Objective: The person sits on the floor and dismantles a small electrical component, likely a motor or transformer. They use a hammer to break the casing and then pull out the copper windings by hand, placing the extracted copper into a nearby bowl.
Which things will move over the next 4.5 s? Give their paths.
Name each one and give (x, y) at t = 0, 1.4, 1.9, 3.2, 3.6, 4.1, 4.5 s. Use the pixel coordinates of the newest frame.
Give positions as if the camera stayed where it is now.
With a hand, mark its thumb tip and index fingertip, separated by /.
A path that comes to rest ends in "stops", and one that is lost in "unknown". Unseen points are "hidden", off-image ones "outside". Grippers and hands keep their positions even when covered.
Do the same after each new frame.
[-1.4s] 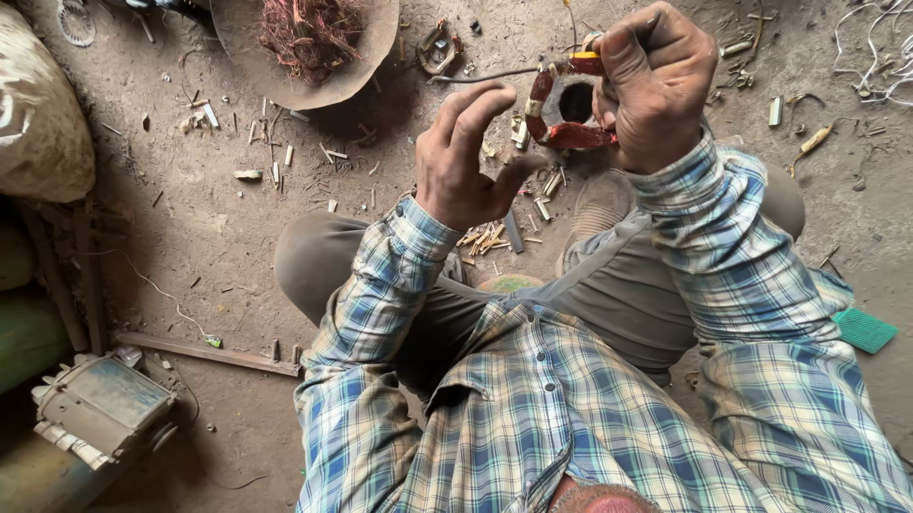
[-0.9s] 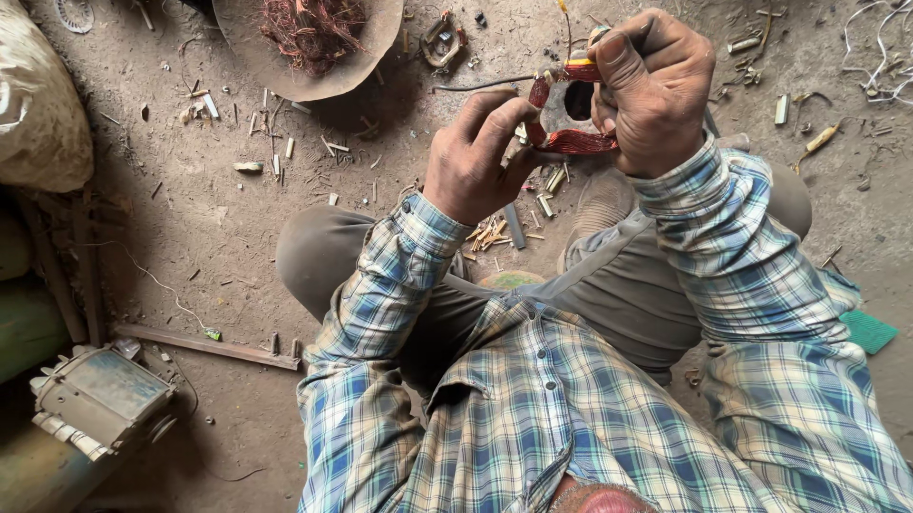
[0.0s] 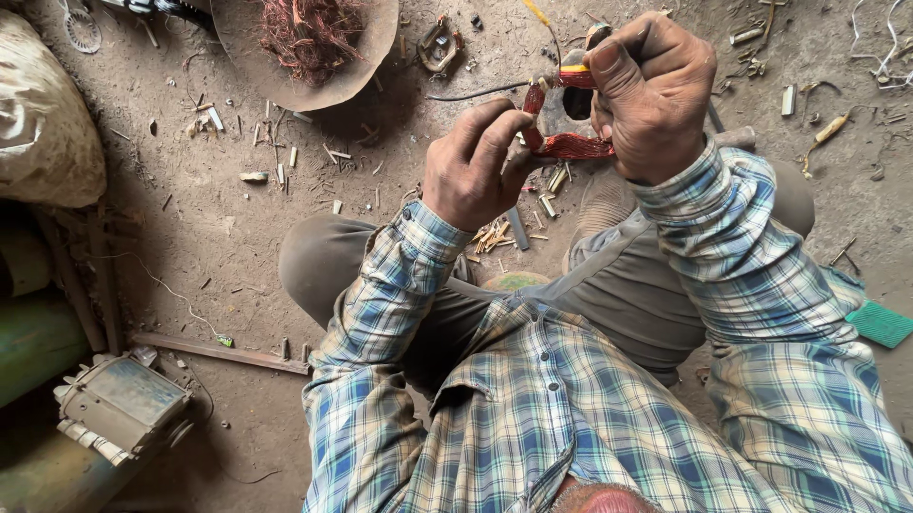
copper coil with yellow and black leads: (568, 113) (567, 117) (561, 104) (562, 107) (555, 108) (566, 126) (576, 136)
left hand: (539, 150)/(525, 110) (533, 154)/(524, 136) (514, 107)/(507, 85) (500, 96)/(504, 94) (508, 100)/(517, 84) (526, 122)/(534, 128) (557, 137)/(564, 139)
right hand: (606, 46)/(604, 72) (604, 57)/(606, 85) (569, 90)/(588, 87) (617, 37)/(611, 70) (590, 69)/(597, 76) (614, 90)/(604, 91) (630, 60)/(612, 90)

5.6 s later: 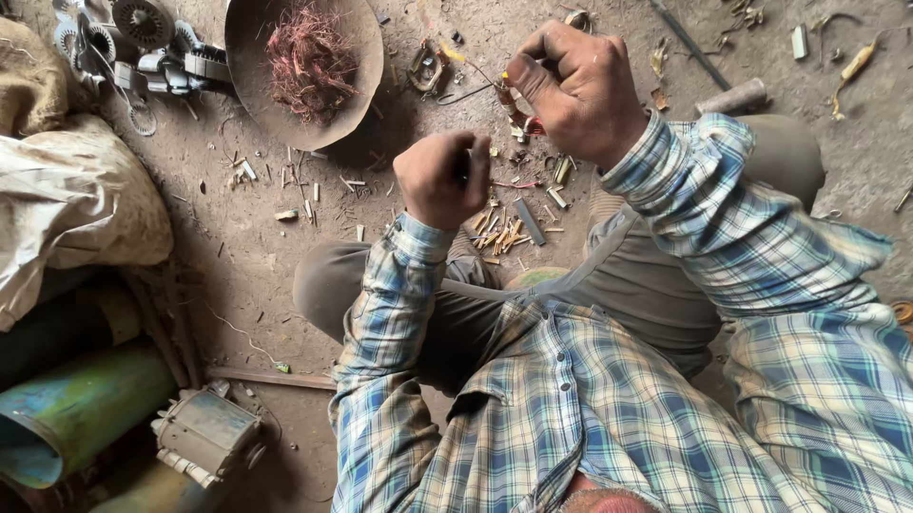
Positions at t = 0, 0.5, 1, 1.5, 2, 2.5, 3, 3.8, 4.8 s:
copper coil with yellow and black leads: (525, 108) (497, 116) (534, 122) (534, 110) (523, 107) (379, 101) (419, 144) (571, 230) (561, 233)
green-handled screwdriver: hidden hidden hidden hidden hidden hidden (735, 211) (725, 261) (652, 268)
left hand: (488, 134)/(480, 129) (514, 140)/(505, 144) (500, 172)/(501, 190) (478, 141)/(477, 138) (493, 126)/(500, 96) (347, 108)/(359, 77) (379, 129)/(410, 118) (539, 197)/(567, 210) (537, 194)/(541, 204)
right hand: (513, 62)/(528, 75) (493, 94)/(503, 103) (535, 49)/(533, 55) (552, 40)/(549, 44) (547, 37)/(536, 42) (797, 129)/(802, 130) (707, 222)/(734, 224) (751, 279)/(759, 253) (686, 293)/(676, 266)

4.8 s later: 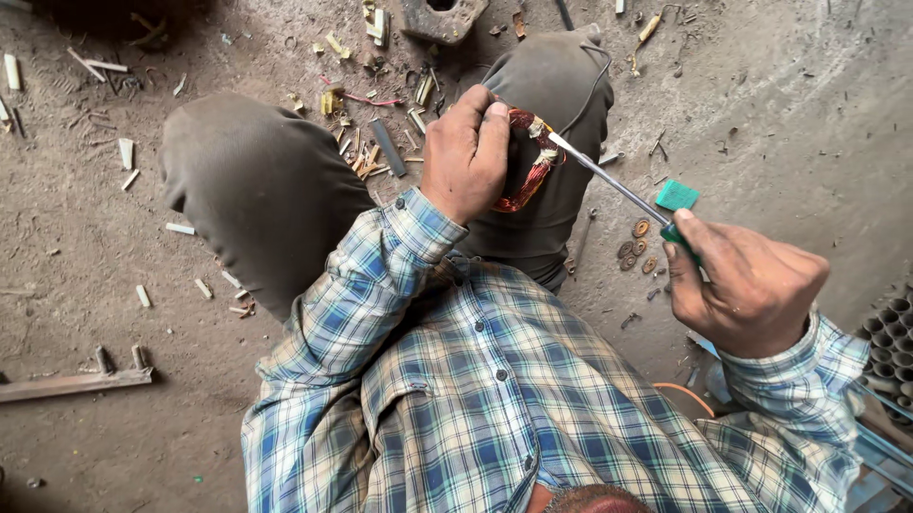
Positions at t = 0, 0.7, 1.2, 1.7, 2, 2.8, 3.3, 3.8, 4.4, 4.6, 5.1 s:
copper coil with yellow and black leads: (524, 160) (517, 153) (556, 179) (546, 176) (551, 170) (548, 168) (568, 193) (563, 191) (562, 190) (558, 191) (507, 176)
green-handled screwdriver: (645, 208) (631, 201) (596, 166) (661, 223) (662, 228) (644, 221) (671, 209) (663, 244) (693, 218) (659, 192) hidden
left hand: (499, 103)/(494, 117) (497, 95)/(489, 118) (561, 152)/(554, 151) (529, 141)/(536, 144) (541, 130)/(531, 128) (533, 122)/(524, 126) (566, 160)/(555, 153) (554, 152)/(546, 153) (547, 153)/(542, 157) (542, 155)/(536, 158) (488, 152)/(482, 145)
right hand: (677, 235)/(682, 208) (677, 238)/(665, 198) (637, 198)/(626, 163) (685, 250)/(694, 226) (690, 258)/(693, 227) (681, 263)/(664, 224) (680, 235)/(697, 211) (684, 270)/(694, 243) (692, 238)/(705, 227) (656, 212)/(667, 199) (575, 159)/(584, 143)

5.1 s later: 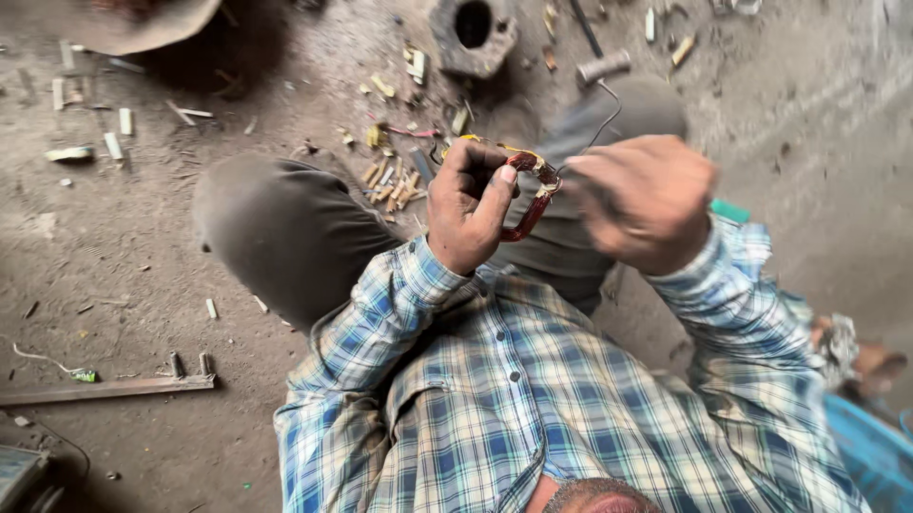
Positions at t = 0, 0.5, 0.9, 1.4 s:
copper coil with yellow and black leads: (525, 192) (485, 199) (486, 199) (498, 207)
left hand: (509, 169)/(504, 164) (474, 178)/(464, 170) (477, 177)/(465, 174) (482, 190)/(477, 184)
right hand: (587, 179)/(594, 164) (497, 169)/(496, 158) (480, 171)/(495, 162) (519, 165)/(527, 159)

